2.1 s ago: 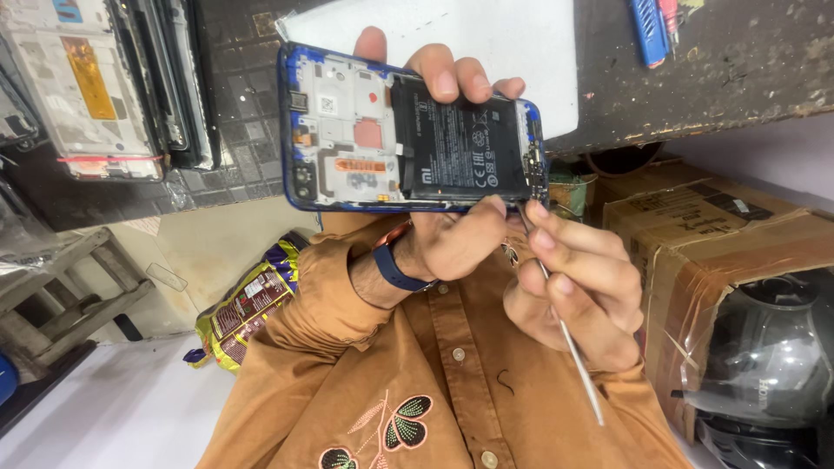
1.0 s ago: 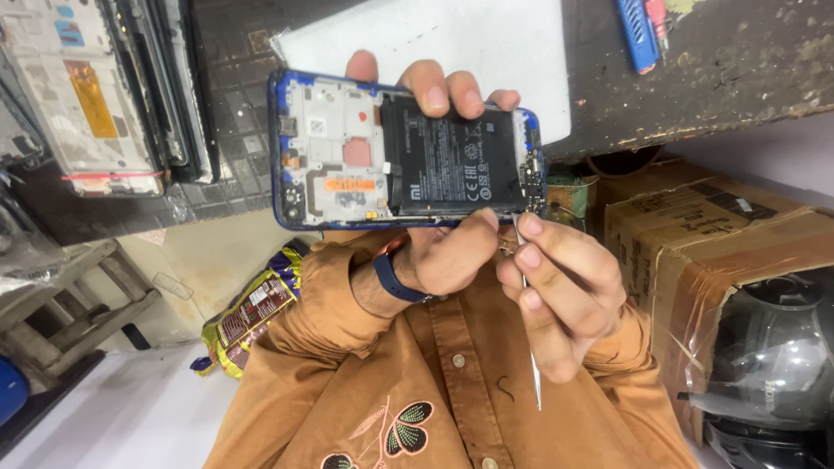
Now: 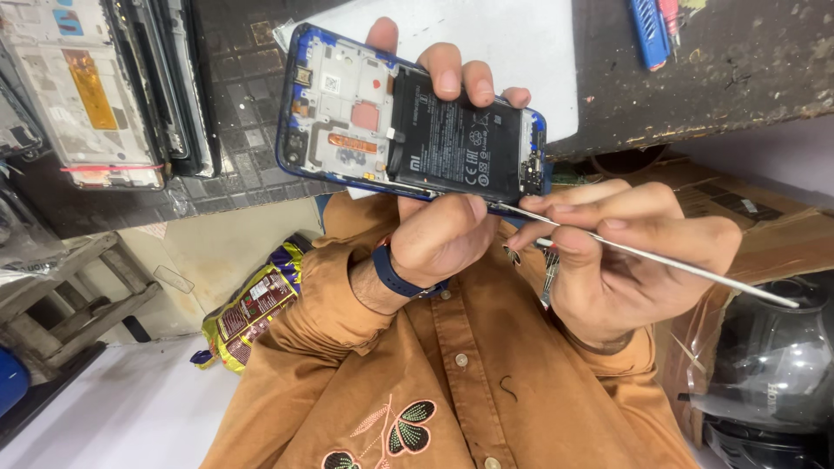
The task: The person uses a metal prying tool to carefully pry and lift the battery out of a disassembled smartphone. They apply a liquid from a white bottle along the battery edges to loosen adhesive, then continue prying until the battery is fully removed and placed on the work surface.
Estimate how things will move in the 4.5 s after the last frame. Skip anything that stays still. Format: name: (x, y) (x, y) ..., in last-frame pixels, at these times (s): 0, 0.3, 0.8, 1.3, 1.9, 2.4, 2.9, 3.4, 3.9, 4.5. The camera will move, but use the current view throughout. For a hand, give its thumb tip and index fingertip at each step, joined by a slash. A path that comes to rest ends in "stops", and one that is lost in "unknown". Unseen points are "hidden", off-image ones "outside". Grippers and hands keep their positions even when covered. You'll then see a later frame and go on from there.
opened blue smartphone with black battery: (410, 124) (406, 126) (399, 121) (423, 113) (426, 114) (421, 129) (423, 97) (423, 96) (420, 105) (426, 106)
thin metal prying tool: (645, 255) (627, 279) (514, 274) (633, 225) (626, 228) (510, 285) (624, 218) (603, 188) (496, 272) (596, 233)
left hand: (472, 204)/(394, 53) (447, 186)/(391, 60) (445, 158)/(377, 63) (465, 177)/(409, 54) (458, 183)/(423, 51) (455, 165)/(397, 58) (429, 127)/(424, 45) (316, 171)/(420, 36) (336, 189)/(410, 53) (337, 162)/(416, 54)
right hand: (569, 229)/(630, 215) (545, 243)/(590, 225) (492, 232)/(521, 263) (570, 218)/(628, 201) (549, 208)/(609, 192) (482, 240)/(515, 280) (558, 207)/(619, 187) (517, 168)/(573, 165) (479, 216)/(493, 244) (525, 208)/(586, 194)

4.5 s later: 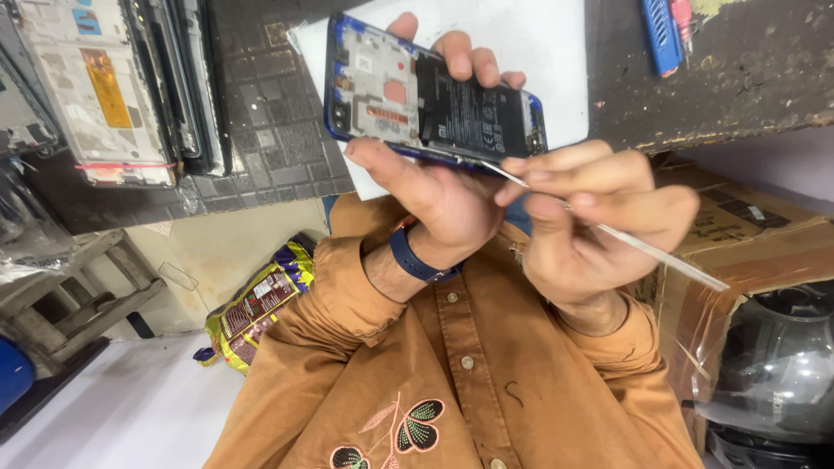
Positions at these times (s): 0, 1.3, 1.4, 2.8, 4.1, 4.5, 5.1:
opened blue smartphone with black battery: (434, 100) (419, 112) (422, 114) (437, 116) (433, 142) (430, 159) (422, 132)
thin metal prying tool: (605, 227) (498, 271) (501, 267) (646, 195) (504, 285) (491, 288) (662, 324)
left hand: (346, 156)/(425, 49) (374, 182)/(406, 45) (382, 192)/(402, 49) (413, 204)/(428, 47) (420, 226)/(404, 80) (417, 260)/(398, 113) (355, 237)/(399, 83)
right hand: (533, 202)/(595, 188) (464, 216)/(498, 236) (467, 219)/(497, 249) (521, 173)/(587, 155) (469, 228)/(512, 273) (482, 239)/(505, 292) (539, 258)/(646, 263)

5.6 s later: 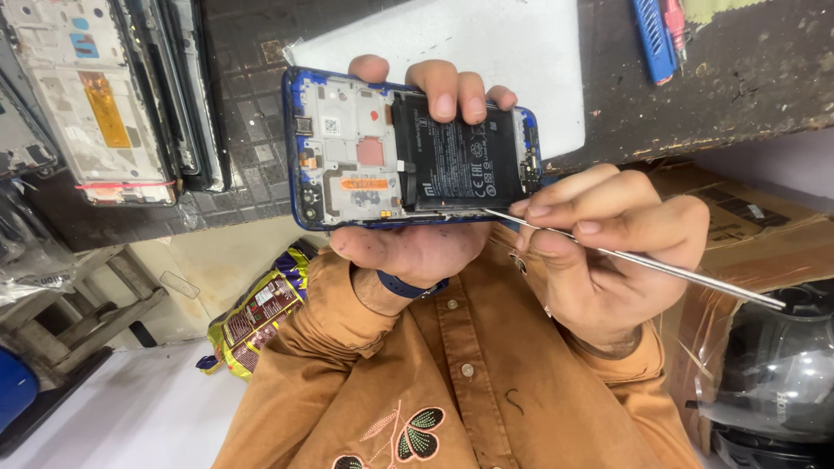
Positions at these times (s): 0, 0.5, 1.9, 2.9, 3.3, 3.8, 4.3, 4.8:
opened blue smartphone with black battery: (412, 151) (408, 162) (386, 163) (392, 151) (394, 155) stops
thin metal prying tool: (632, 258) (555, 315) (524, 285) (580, 246) (542, 284) (503, 280) (580, 263) (568, 279)
left hand: (341, 255)/(390, 95) (348, 240)/(376, 113) (349, 222)/(352, 113) (361, 210)/(365, 101) (370, 209)/(363, 106) (383, 228)/(360, 102) (369, 227)/(371, 104) (384, 228)/(366, 103)
right hand: (552, 245)/(608, 226) (495, 252)/(536, 271) (476, 235)/(516, 258) (492, 218)/(553, 206) (465, 228)/(508, 226) (463, 229)/(501, 263) (500, 235)/(563, 220) (474, 237)/(523, 222)

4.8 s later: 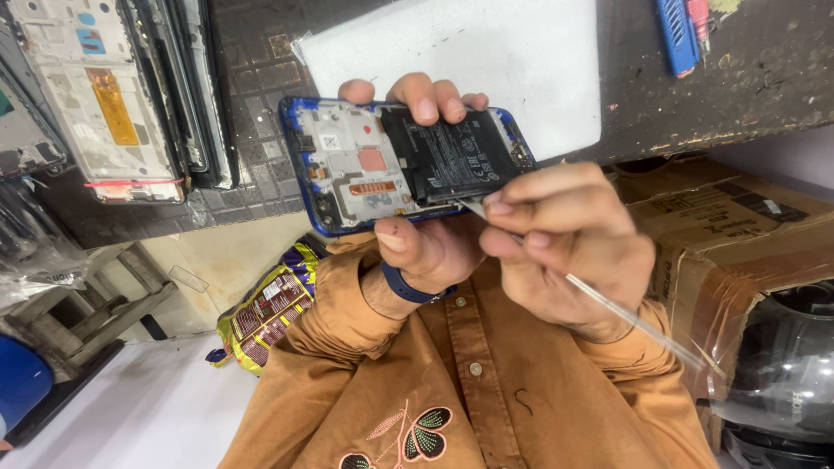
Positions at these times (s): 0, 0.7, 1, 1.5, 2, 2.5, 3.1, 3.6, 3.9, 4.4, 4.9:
opened blue smartphone with black battery: (407, 162) (408, 173) (395, 137) (384, 124) (375, 146) (383, 141) (379, 129) (384, 134) (380, 126) (404, 95) (415, 86)
thin metal prying tool: (584, 287) (520, 290) (573, 298) (544, 279) (513, 284) (528, 276) (574, 267) (524, 284) (529, 285) (587, 256) (601, 227)
left hand: (393, 233)/(374, 101) (426, 263)/(352, 97) (347, 213)/(359, 64) (280, 192)/(369, 59) (310, 228)/(354, 91) (321, 201)/(355, 89) (290, 172)/(373, 71) (292, 159)/(382, 68) (318, 147)/(388, 60) (436, 178)/(408, 19) (433, 162)/(440, 18)
right hand: (486, 240)/(537, 226) (474, 236)/(526, 281) (501, 251)/(575, 261) (474, 241)/(535, 244) (457, 232)/(503, 258) (468, 219)/(508, 236) (501, 242)/(557, 233) (474, 238)/(501, 259) (474, 227)/(511, 252) (503, 229)/(560, 223) (535, 202)/(547, 194)

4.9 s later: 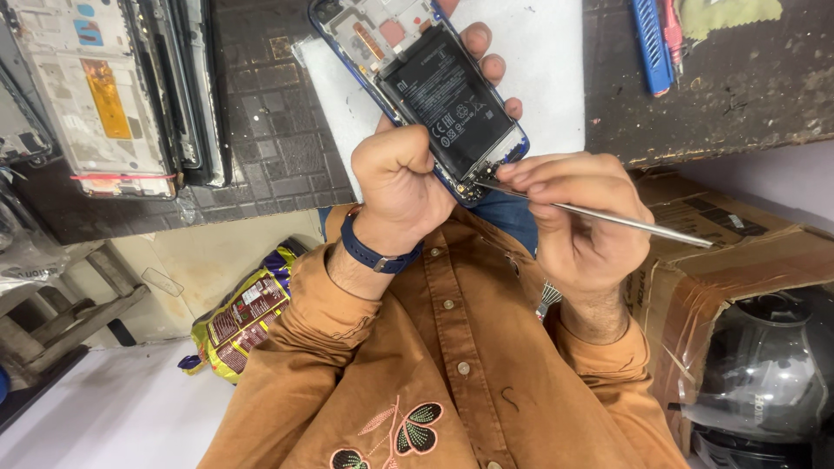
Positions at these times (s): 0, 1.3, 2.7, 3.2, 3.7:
opened blue smartphone with black battery: (421, 81) (434, 105) (425, 105) (434, 111) (415, 97)
thin metal prying tool: (593, 214) (521, 273) (585, 275) (538, 288) (693, 248)
left hand: (434, 154)/(446, 20) (447, 175)/(465, 46) (448, 182)/(454, 32) (454, 183)/(458, 47) (439, 178)/(434, 21)
right hand: (533, 190)/(543, 183) (495, 221)/(519, 258) (522, 221)/(546, 236) (497, 222)/(531, 252) (614, 194)/(650, 198)

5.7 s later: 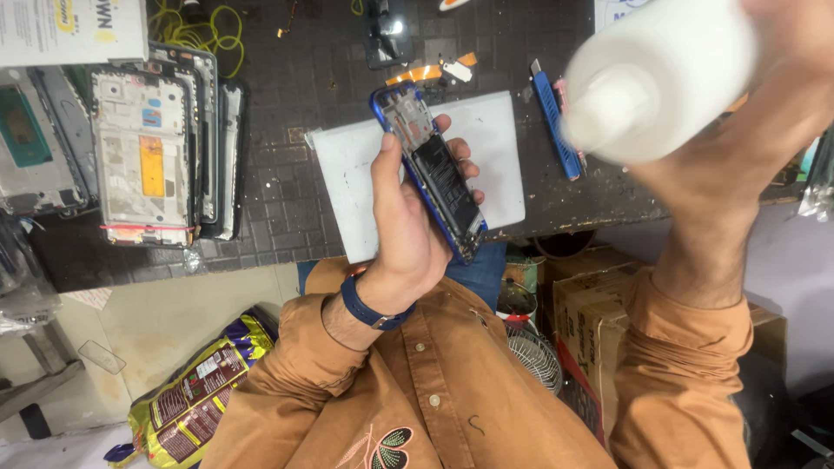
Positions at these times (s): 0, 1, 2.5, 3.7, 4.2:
opened blue smartphone with black battery: (429, 172) (446, 173) (453, 169) (468, 181) (470, 182)
white plastic bottle: (665, 76) (565, 142) (555, 150) (560, 162) (554, 162)
left hand: (385, 137)/(451, 119) (406, 139)/(465, 121) (407, 138)/(468, 120) (416, 133)/(469, 122) (418, 135)/(470, 121)
right hand: (605, 106)/(717, 34) (566, 158)/(590, 129) (574, 160)/(577, 139) (603, 168)/(581, 149) (608, 166)/(582, 146)

